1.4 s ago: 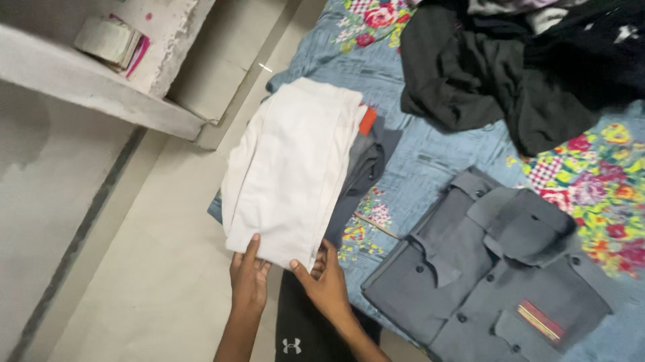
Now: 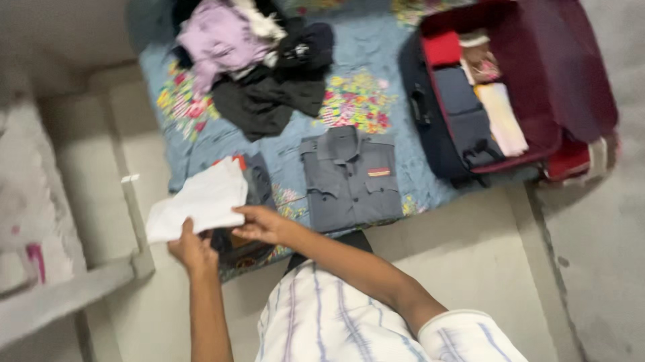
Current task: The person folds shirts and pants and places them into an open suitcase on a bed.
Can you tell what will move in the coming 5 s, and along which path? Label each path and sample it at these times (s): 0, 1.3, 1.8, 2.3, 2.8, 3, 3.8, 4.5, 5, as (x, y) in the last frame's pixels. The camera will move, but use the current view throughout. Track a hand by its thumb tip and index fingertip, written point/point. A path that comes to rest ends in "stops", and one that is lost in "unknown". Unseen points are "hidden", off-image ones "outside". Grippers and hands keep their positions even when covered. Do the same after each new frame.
white folded pants: (200, 201) (329, 177) (472, 190) (555, 153) (591, 129) (593, 124) (532, 103) (505, 103) (489, 105)
left hand: (191, 220)/(181, 214) (369, 148)/(362, 129) (485, 153)/(451, 151) (549, 105)/(528, 100) (527, 107)/(515, 103) (514, 134)/(502, 128) (526, 168)/(520, 171) (511, 162)/(507, 166) (497, 159)/(496, 164)
right hand: (238, 212)/(234, 212) (353, 167)/(316, 172) (486, 207)/(466, 194) (558, 211)/(546, 200) (627, 162)/(627, 152) (642, 129)/outside (536, 67)/(518, 52) (495, 72)/(477, 62) (477, 73)/(467, 66)

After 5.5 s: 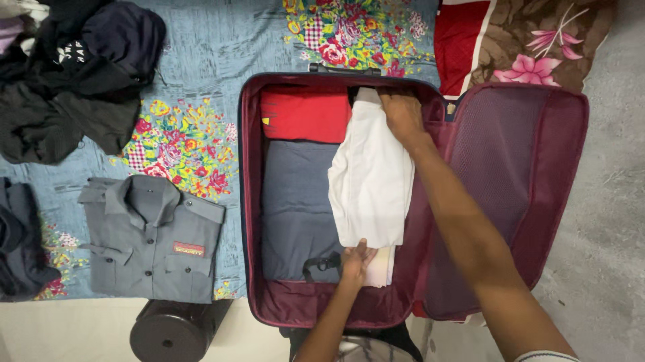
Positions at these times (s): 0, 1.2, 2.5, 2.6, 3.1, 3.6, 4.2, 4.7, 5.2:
white folded pants: (371, 173) (389, 185) stops
grey folded jeans: outside outside outside outside outside outside outside outside (19, 239)
left hand: (364, 240)/(363, 246) (336, 257)/(337, 251) (307, 334)/(313, 327) (301, 336)/(305, 328) (243, 335)/(246, 326) (166, 323)/(171, 311) (135, 314)/(139, 302) (86, 315)/(96, 299) (3, 286)/(9, 290)
right hand: (385, 105)/(380, 88) (374, 264)/(399, 250) (312, 353)/(319, 334) (306, 360)/(312, 339) (244, 355)/(247, 336) (160, 358)/(162, 333) (137, 336)/(132, 314) (102, 317)/(100, 294) (56, 273)/(73, 244)

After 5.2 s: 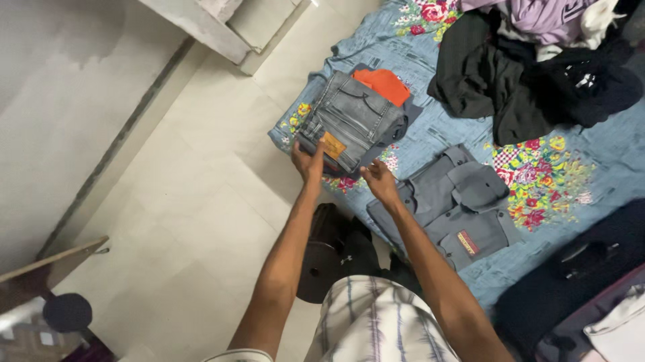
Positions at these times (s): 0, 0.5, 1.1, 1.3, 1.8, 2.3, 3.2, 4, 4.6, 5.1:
grey folded jeans: (349, 121) (342, 109) (333, 107) (330, 106) (332, 119) (419, 221) outside outside outside outside
left hand: (324, 140)/(301, 141) (312, 119)/(302, 115) (311, 96)/(310, 96) (306, 96)/(305, 96) (313, 114)/(313, 105) (398, 227)/(397, 200) outside outside outside outside
right hand: (361, 167)/(374, 157) (342, 137)/(355, 138) (345, 122)/(340, 126) (342, 122)/(337, 125) (349, 150)/(340, 151) (431, 251)/(417, 237) outside outside outside outside

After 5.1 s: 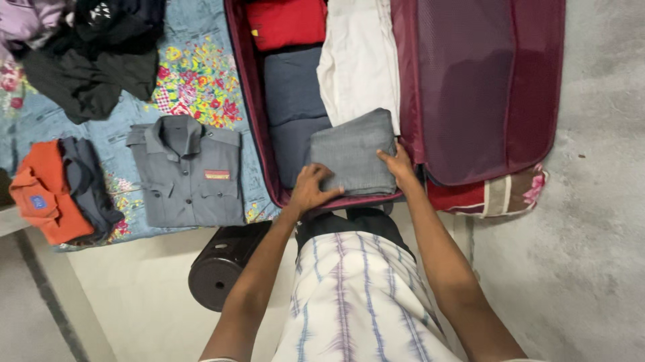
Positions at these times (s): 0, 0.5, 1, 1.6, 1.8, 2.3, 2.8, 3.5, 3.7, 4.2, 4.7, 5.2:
grey folded jeans: (353, 156) (348, 157) (330, 145) (327, 149) (338, 162) (328, 166) (320, 165) (323, 164) (325, 163) (330, 150) (329, 153) (311, 155)
left hand: (337, 190)/(326, 172) (324, 169)/(323, 174) (332, 158)/(320, 140) (326, 165)/(313, 140) (332, 222)/(322, 166) (292, 194)/(297, 168) (303, 196)/(310, 178) (300, 161)/(287, 174) (296, 161)/(286, 171) (291, 158)/(312, 162) (292, 154)/(301, 156) (284, 154)/(272, 151)
right hand: (377, 153)/(386, 141) (370, 161)/(380, 150) (334, 177)/(342, 148) (336, 177)/(344, 151) (345, 163)/(352, 155) (352, 162)/(354, 156) (348, 164)/(348, 155) (342, 169)/(346, 156) (346, 166)/(353, 154) (344, 158)/(351, 138) (352, 161)/(360, 142) (334, 165)/(348, 154)

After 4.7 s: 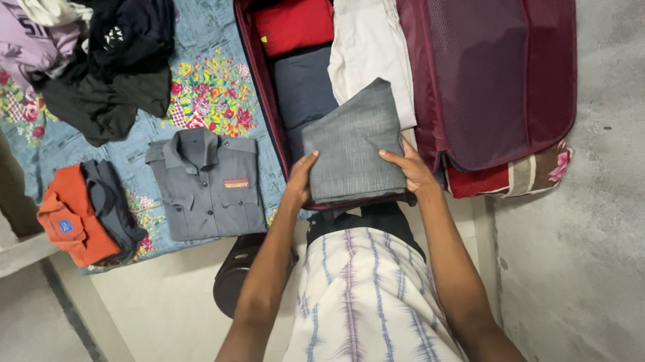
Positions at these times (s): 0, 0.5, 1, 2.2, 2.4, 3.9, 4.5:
grey folded jeans: (355, 148) (332, 152) (326, 150) (328, 143) (327, 144) (333, 148) (333, 148)
left hand: (316, 153)/(323, 154) (304, 153)/(291, 152) (297, 157)/(285, 155) (311, 163)/(302, 140) (324, 180)/(311, 154) (348, 227)/(335, 205) (321, 235)/(301, 212)
right hand: (381, 153)/(385, 133) (356, 160)/(368, 148) (351, 157)/(366, 142) (358, 176)/(368, 138) (360, 173)/(371, 152) (371, 197)/(371, 189) (308, 221)/(308, 205)

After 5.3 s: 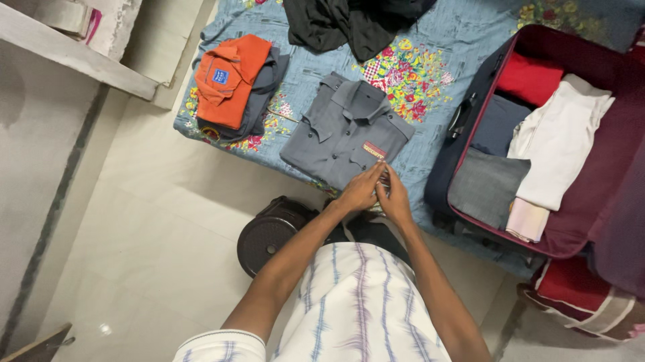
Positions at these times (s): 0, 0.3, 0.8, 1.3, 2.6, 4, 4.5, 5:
orange folded polo shirt: (230, 80) (230, 80) (230, 80) (230, 80) (252, 84) (446, 180) (534, 257) (552, 227)
left hand: (378, 191)/(381, 162) (374, 181)/(377, 155) (376, 184)/(372, 156) (349, 164)/(332, 149) (237, 103)/(242, 113) (480, 174)/(473, 154) (520, 229)/(514, 219) (532, 181)/(526, 179)
right hand: (378, 183)/(385, 164) (374, 175)/(382, 155) (377, 175)/(379, 158) (360, 169)/(363, 153) (320, 140)/(329, 131) (449, 204)/(418, 191) (624, 308)/(581, 268) outside/(589, 261)

